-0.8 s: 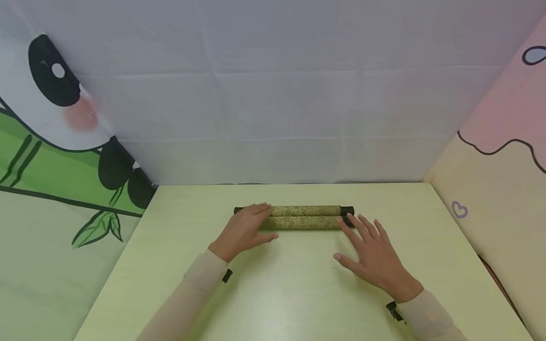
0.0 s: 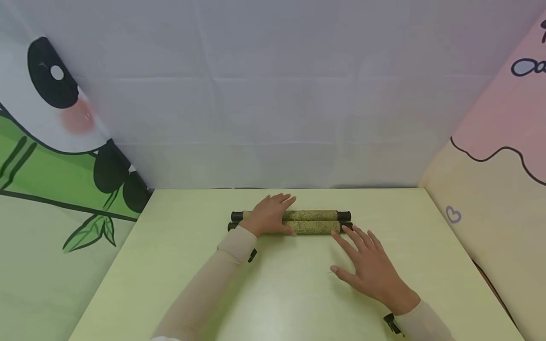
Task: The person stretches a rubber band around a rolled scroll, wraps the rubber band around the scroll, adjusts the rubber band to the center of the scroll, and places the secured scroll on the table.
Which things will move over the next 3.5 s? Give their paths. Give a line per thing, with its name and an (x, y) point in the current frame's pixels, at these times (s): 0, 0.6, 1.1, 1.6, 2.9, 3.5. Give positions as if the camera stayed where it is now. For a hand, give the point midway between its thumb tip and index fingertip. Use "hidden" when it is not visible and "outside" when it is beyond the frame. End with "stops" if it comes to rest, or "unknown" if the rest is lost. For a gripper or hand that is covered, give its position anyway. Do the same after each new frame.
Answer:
green patterned rolled scroll with black ends: (291, 223) (293, 218) (293, 218) (293, 218) (292, 187) (284, 183)
left hand: (288, 215) (294, 218) (293, 219) (293, 220) (285, 190) (277, 181)

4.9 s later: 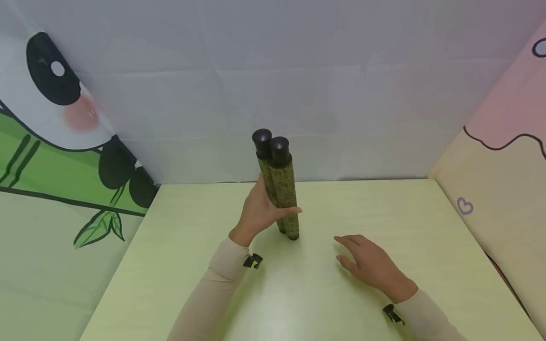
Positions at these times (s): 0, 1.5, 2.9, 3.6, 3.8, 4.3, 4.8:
right hand: (328, 247) (329, 265) (330, 229) (334, 226) (333, 228) (333, 232) (340, 217)

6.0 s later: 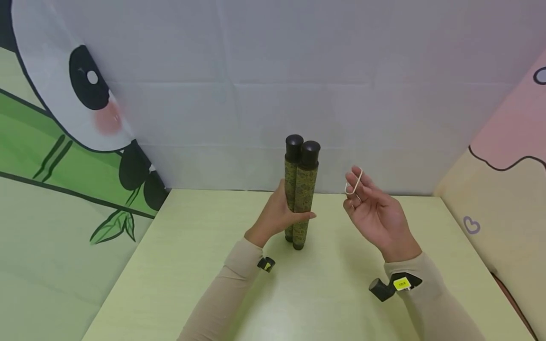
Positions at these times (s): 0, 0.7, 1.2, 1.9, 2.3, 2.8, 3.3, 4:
green patterned rolled scroll with black ends: (299, 197) (301, 196) (303, 197) (308, 189) (311, 191) (314, 191) (316, 191) (322, 188)
white rubber band: (354, 182) (338, 164) (325, 162) (314, 141) (313, 141) (307, 144) (315, 162) (337, 164)
left hand: (297, 194) (299, 195) (304, 196) (306, 188) (310, 191) (309, 189) (311, 189) (319, 191)
right hand: (351, 176) (328, 161) (314, 163) (304, 143) (301, 141) (298, 146) (309, 159) (326, 163)

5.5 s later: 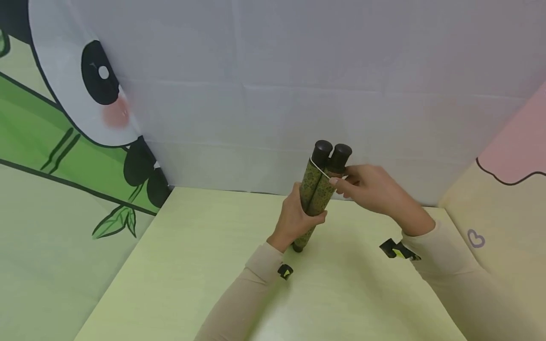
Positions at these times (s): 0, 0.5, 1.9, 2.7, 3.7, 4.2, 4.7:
green patterned rolled scroll with black ends: (314, 200) (315, 199) (316, 197) (308, 191) (305, 194) (304, 196) (303, 199)
white rubber band: (322, 171) (320, 173) hidden (305, 170) (313, 175) (323, 175) (323, 178)
left hand: (311, 198) (312, 198) (311, 193) (305, 188) (309, 197) (307, 199) (305, 203)
right hand: (324, 183) (316, 184) (303, 181) (306, 178) (325, 180) (344, 175) (341, 171)

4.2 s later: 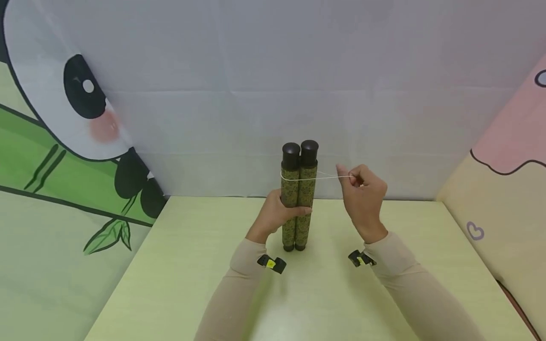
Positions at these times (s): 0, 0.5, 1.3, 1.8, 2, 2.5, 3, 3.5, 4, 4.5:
green patterned rolled scroll with black ends: (297, 200) (296, 203) (298, 202) (302, 195) (301, 192) (303, 186) (303, 187) (306, 188) (307, 192) (303, 190)
white rubber band: (314, 178) (314, 181) (322, 179) (335, 165) (324, 159) (314, 162) (316, 165) (323, 164) (331, 165) (324, 163)
left hand: (301, 203) (299, 207) (301, 204) (304, 198) (304, 195) (305, 189) (306, 191) stops
right hand: (336, 177) (332, 173) (351, 159) (365, 146) (346, 144) (331, 166) (341, 173) (347, 157) (353, 142) (346, 150)

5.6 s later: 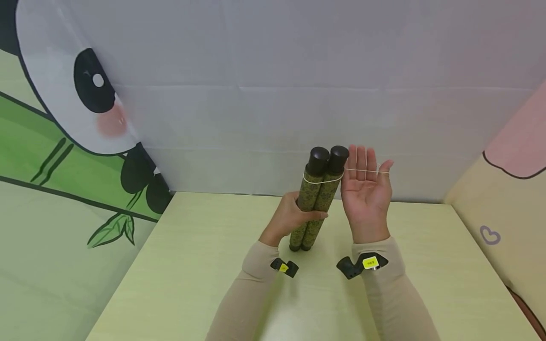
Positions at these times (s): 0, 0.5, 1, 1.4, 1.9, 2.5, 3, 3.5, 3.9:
green patterned rolled scroll with black ends: (313, 203) (306, 208) (298, 224) (300, 224) (303, 217) (306, 209) (305, 210) (302, 216) (303, 219)
white rubber band: (345, 172) (329, 186) (316, 206) (321, 208) (318, 202) (307, 178) (296, 177) (288, 193) (292, 198)
left hand: (315, 208) (309, 211) (300, 228) (302, 230) (306, 222) (311, 213) (310, 214) (307, 219) (306, 224)
right hand: (373, 156) (344, 166) (322, 188) (331, 189) (312, 178) (293, 173) (284, 175) (275, 190) (289, 203)

